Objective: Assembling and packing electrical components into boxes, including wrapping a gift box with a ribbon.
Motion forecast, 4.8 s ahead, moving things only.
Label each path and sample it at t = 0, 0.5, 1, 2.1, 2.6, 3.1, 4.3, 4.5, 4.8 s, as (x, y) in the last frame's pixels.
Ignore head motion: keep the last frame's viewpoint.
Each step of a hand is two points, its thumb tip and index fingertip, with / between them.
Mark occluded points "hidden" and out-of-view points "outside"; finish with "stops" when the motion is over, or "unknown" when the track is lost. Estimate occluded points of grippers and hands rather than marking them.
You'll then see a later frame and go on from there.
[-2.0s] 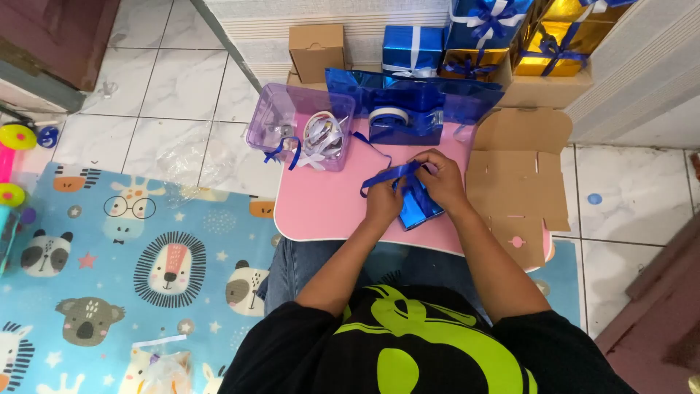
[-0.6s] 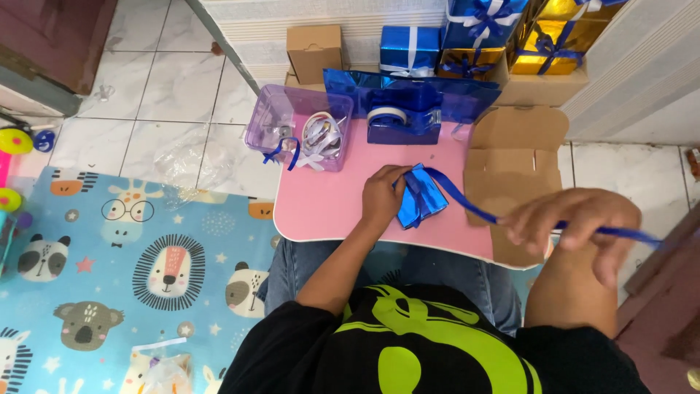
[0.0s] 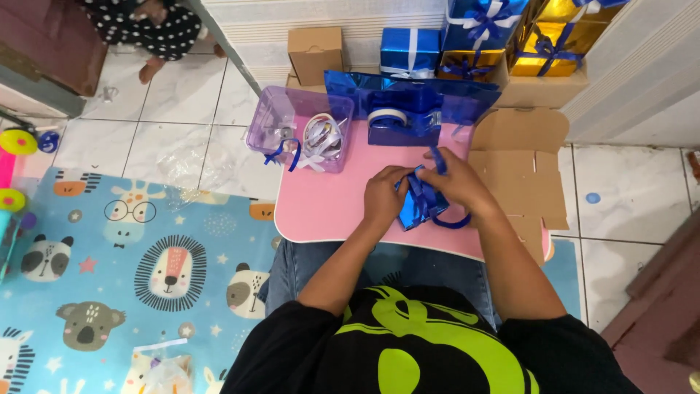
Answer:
small blue foil gift box: (421, 201) (419, 202) (418, 201) (415, 195) (415, 194) (415, 192) (422, 187) stops
dark blue satin ribbon: (429, 192) (421, 189) (415, 193) (401, 192) (403, 196) (406, 196) (411, 200) (414, 196) (418, 191)
left hand: (406, 180)/(416, 171) (405, 184)/(413, 174) (407, 186)/(409, 185) (395, 177)/(396, 177) (396, 177)/(396, 177) (393, 177)/(393, 176) (405, 175)/(413, 171) (418, 175)/(424, 172) (420, 175)/(420, 168)
right hand: (420, 173)/(425, 158) (431, 195)/(435, 172) (422, 201)/(427, 175) (421, 220)/(414, 199) (414, 219)/(422, 213) (435, 215)/(428, 211) (410, 227)/(409, 216) (413, 228)/(413, 215) (421, 225)/(419, 219)

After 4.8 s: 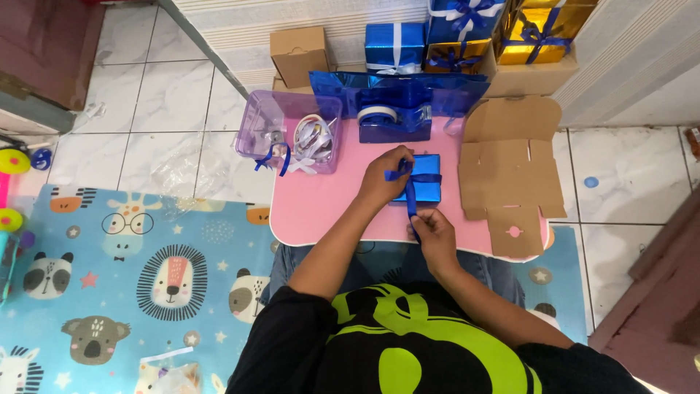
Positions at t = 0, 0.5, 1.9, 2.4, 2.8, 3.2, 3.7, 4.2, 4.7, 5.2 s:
small blue foil gift box: (418, 178) (418, 180) (413, 167) (411, 192) (410, 190) (405, 205) (403, 225) (402, 199) (403, 193) (404, 186)
dark blue satin ribbon: (410, 186) (419, 179) (409, 170) (404, 191) (403, 190) (398, 203) (392, 190) (398, 172) (396, 180) (396, 187)
left hand: (411, 170)/(411, 163) (414, 168)/(413, 164) (394, 154)/(395, 151) (394, 173)/(394, 167) (391, 171)/(390, 164) (390, 189)/(390, 186) (397, 207)/(399, 200) (406, 180)/(406, 175) (396, 178)/(400, 175) (406, 177)/(412, 168)
right hand: (415, 219)/(414, 214) (435, 196)/(433, 193) (425, 208)/(439, 185) (422, 195)/(423, 197) (426, 194)/(429, 201) (425, 193)/(428, 196) (419, 176)/(413, 167) (416, 173)/(408, 167) (413, 177)/(422, 149) (421, 178)/(417, 171)

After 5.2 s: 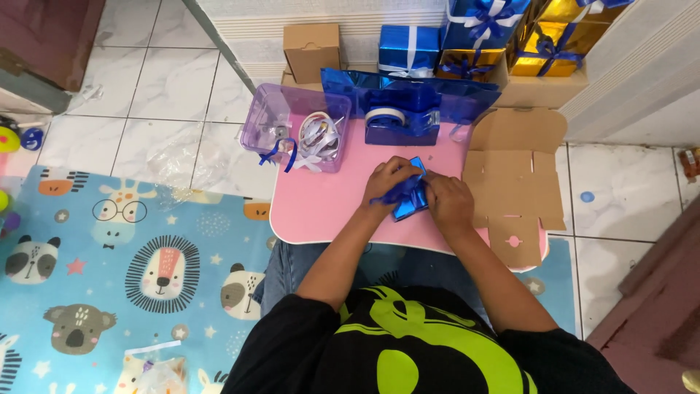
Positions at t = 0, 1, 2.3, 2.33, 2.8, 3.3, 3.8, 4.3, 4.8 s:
dark blue satin ribbon: (402, 190) (402, 174) (401, 168) (401, 167) (403, 168) (404, 171) stops
left hand: (413, 181)/(420, 173) (405, 168)/(408, 170) (401, 168)/(399, 165) (402, 168)/(400, 165) (405, 173)/(408, 164) (401, 169)/(406, 164) (391, 177)/(393, 169) (395, 177)/(385, 174) (394, 178)/(388, 146)
right hand: (427, 183)/(424, 176) (412, 180)/(413, 178) (410, 174)/(412, 171) (410, 174)/(411, 170) (410, 173)/(411, 166) (420, 160)/(421, 160) stops

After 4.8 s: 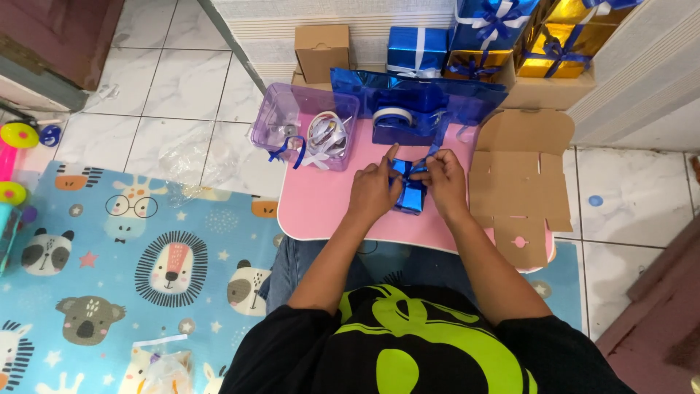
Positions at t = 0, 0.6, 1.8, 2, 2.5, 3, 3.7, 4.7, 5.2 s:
left hand: (400, 179)/(394, 146) (400, 187)/(385, 139) (399, 174)/(399, 170) (396, 180)/(396, 175) (394, 178)/(394, 175) (391, 179)/(392, 176) (393, 176)/(394, 172) (389, 179)/(397, 171) (405, 163)/(417, 158)
right hand: (431, 159)/(430, 161) (409, 195)/(414, 191) (418, 194)/(416, 183) (422, 193)/(420, 188) (423, 194)/(418, 178) (437, 198)/(435, 194) (435, 208)/(434, 197) (420, 181)/(421, 173) (421, 184)/(422, 174)

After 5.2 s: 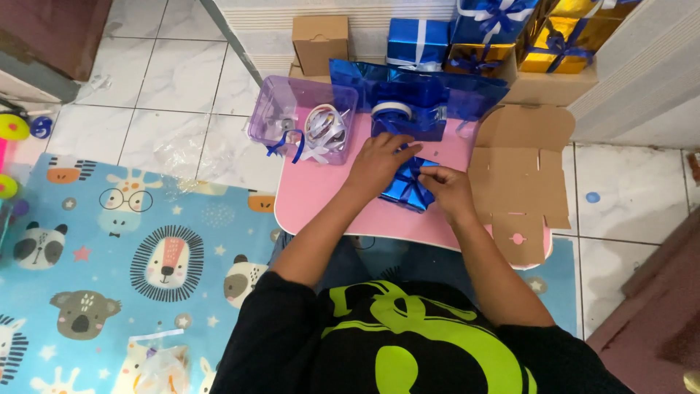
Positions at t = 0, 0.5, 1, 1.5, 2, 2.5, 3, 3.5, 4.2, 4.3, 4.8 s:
left hand: (405, 157)/(418, 151) (386, 179)/(391, 175) (410, 180)/(412, 175) (409, 173)/(411, 164) (406, 169)/(411, 160) (409, 177)/(412, 170) (408, 179)/(408, 170) (409, 176)/(409, 168) stops

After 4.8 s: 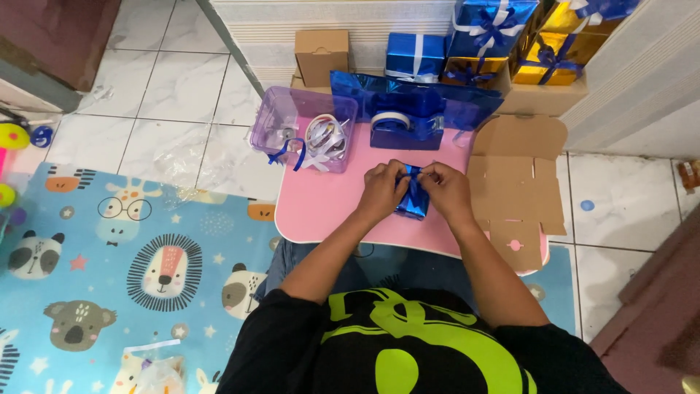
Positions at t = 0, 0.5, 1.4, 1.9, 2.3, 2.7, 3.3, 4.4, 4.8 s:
left hand: (407, 180)/(403, 174) (407, 180)/(405, 174) (406, 185)/(409, 176) (406, 184)/(407, 176) (405, 186)/(407, 178) (405, 189)/(409, 183) (406, 190)/(407, 190) (396, 188)/(393, 183) (384, 184)/(385, 176)
right hand: (423, 177)/(421, 172) (421, 189)/(421, 184) (417, 184)/(416, 179) (416, 185)/(417, 180) (417, 188)/(420, 181) (423, 182)/(423, 161) (430, 179)/(434, 162) (440, 177)/(445, 161) (449, 178)/(445, 161)

